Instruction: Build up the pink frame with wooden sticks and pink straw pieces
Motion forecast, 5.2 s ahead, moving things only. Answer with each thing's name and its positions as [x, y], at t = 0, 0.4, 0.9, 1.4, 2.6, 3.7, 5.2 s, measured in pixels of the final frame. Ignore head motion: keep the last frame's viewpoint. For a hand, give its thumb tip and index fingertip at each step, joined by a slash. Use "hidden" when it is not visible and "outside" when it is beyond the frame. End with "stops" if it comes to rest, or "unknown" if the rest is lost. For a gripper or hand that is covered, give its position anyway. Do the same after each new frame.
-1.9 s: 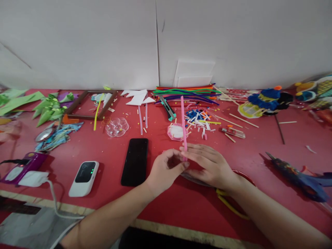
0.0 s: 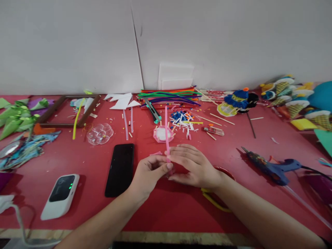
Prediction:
long pink straw: [167, 134] [164, 133] [164, 132] [163, 120] [190, 156] [140, 124] [145, 121]
red and yellow scissors: [210, 191] [210, 191] [210, 191] [204, 183] [238, 204] [223, 173] [223, 173]
bunch of short pink straw pieces: [157, 154] [157, 154] [157, 154] [157, 154] [157, 154] [159, 155] [164, 154]
short pink straw piece: [170, 166] [170, 166] [170, 163] [165, 157] [178, 185] [149, 144] [154, 148]
left hand: [175, 166]/[170, 164] [175, 165]/[169, 164] [176, 165]/[170, 164] [168, 158]/[165, 157] [187, 187]/[182, 175] [152, 143]/[146, 135] [159, 149]/[153, 147]
right hand: [170, 178]/[167, 159] [171, 178]/[168, 163] [171, 175]/[168, 162] [225, 187]/[210, 182] [231, 216]/[242, 213] [162, 158]/[157, 159] [186, 158]/[185, 159]

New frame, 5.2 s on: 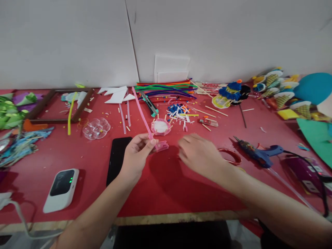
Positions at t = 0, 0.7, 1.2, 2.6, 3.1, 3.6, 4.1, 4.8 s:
long pink straw: [142, 113] [171, 130] [180, 134] [180, 135] [179, 138] [185, 132] [185, 132] [173, 87]
red and yellow scissors: [226, 156] [222, 167] [214, 177] [213, 173] [214, 176] [213, 177] [213, 166] [210, 166]
short pink straw piece: [152, 139] [168, 153] [172, 158] [172, 161] [173, 164] [173, 165] [161, 148] [164, 149]
left hand: [157, 140]/[151, 139] [171, 157]/[169, 147] [175, 163]/[174, 153] [176, 165]/[175, 155] [176, 167]/[175, 156] [178, 168]/[175, 160] [165, 152]/[166, 148] [165, 152]/[167, 152]
right hand: [182, 149]/[181, 149] [216, 175]/[227, 176] [208, 187]/[223, 189] [207, 184]/[220, 184] [206, 186]/[219, 187] [205, 186]/[217, 185] [215, 160]/[215, 161] [185, 97]/[181, 96]

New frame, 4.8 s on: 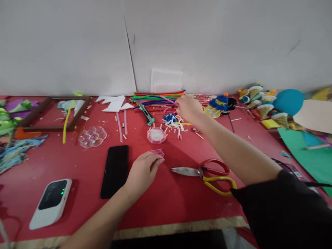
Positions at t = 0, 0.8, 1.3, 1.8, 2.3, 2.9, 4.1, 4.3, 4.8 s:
long pink straw: [169, 100] [169, 107] stops
red and yellow scissors: [204, 174] [204, 174] [204, 174] [204, 174] [204, 174] [204, 174] [209, 159] [205, 155] [200, 146]
pink frame with wooden sticks: [157, 136] [157, 135] [156, 147] [169, 150] [168, 148] [179, 150] [174, 152] stops
bunch of short pink straw pieces: [157, 152] [157, 152] [157, 152] [157, 152] [159, 157] [163, 163] [153, 151] [150, 148] [149, 148]
short pink straw piece: [160, 158] [163, 165] [161, 169] hidden hidden hidden hidden hidden hidden
left hand: [161, 161]/[164, 161] [164, 166]/[166, 166] [137, 140]/[144, 140] [158, 156]/[158, 151] [165, 159]/[160, 155] [168, 172]/[166, 157] [158, 159]/[160, 155] [160, 161]/[162, 158] [155, 159]/[153, 151]
right hand: [179, 109]/[176, 108] [168, 136]/[164, 135] [171, 153]/[165, 153] [185, 145]/[178, 138] [166, 164]/[165, 158] [178, 152]/[177, 154] [202, 161]/[200, 154] [197, 152]/[197, 150] [194, 142]/[194, 141]

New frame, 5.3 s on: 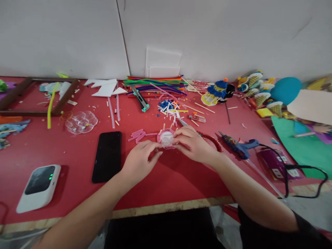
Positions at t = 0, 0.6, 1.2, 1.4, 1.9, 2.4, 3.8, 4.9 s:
pink frame with wooden sticks: [167, 138] [162, 145] [161, 145] [162, 145] [162, 145] [162, 147] [164, 154] [160, 144]
bunch of short pink straw pieces: [138, 135] [138, 135] [138, 135] [138, 135] [138, 135] [138, 135] [141, 128] [144, 122]
left hand: [159, 154]/[162, 149] [157, 158]/[160, 158] [157, 157]/[159, 158] [157, 155]/[158, 156] [157, 156]/[159, 156] [157, 157]/[160, 159] [158, 164]/[160, 165] [158, 154]/[159, 155]
right hand: [176, 147]/[172, 147] [169, 155]/[167, 155] [168, 157]/[167, 158] [167, 156]/[165, 158] [166, 157]/[165, 160] [167, 159]/[166, 163] [149, 135]/[135, 123] [167, 156]/[162, 156]

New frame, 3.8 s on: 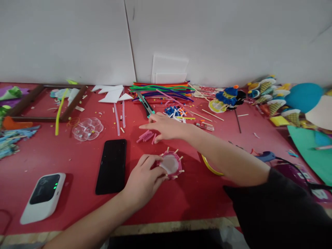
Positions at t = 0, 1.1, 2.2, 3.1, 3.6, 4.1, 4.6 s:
pink frame with wooden sticks: [170, 164] [166, 153] [164, 153] [164, 154] [164, 153] [160, 150] [160, 150]
blue hot glue gun: [262, 156] [262, 156] [262, 156] [257, 155] [197, 170] [192, 165] [195, 165]
bunch of short pink straw pieces: [147, 136] [149, 129] stops
left hand: [164, 175]/[166, 176] [164, 164]/[165, 166] [161, 165]/[163, 164] [161, 164]/[164, 164] [161, 165]/[164, 165] [159, 162]/[161, 163] [159, 164]/[161, 163]
right hand: [154, 142]/[140, 131] [173, 167]/[169, 166] [171, 167]/[165, 165] [254, 160]/[248, 154] [203, 178]/[195, 178] [194, 167]/[190, 163] [195, 168]/[190, 162]

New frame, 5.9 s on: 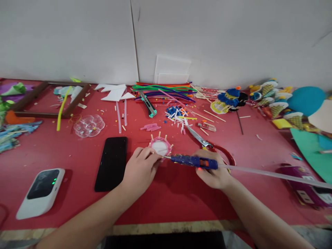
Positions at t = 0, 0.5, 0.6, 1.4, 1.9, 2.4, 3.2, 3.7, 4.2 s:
blue hot glue gun: [194, 161] [194, 161] [194, 162] [194, 162] [194, 162] [198, 160] [202, 156] stops
right hand: [196, 166]/[197, 168] [196, 166]/[199, 168] [196, 166]/[199, 168] [196, 167]/[200, 169] [196, 166]/[197, 166] [199, 165]/[200, 166] [202, 161]/[208, 164] stops

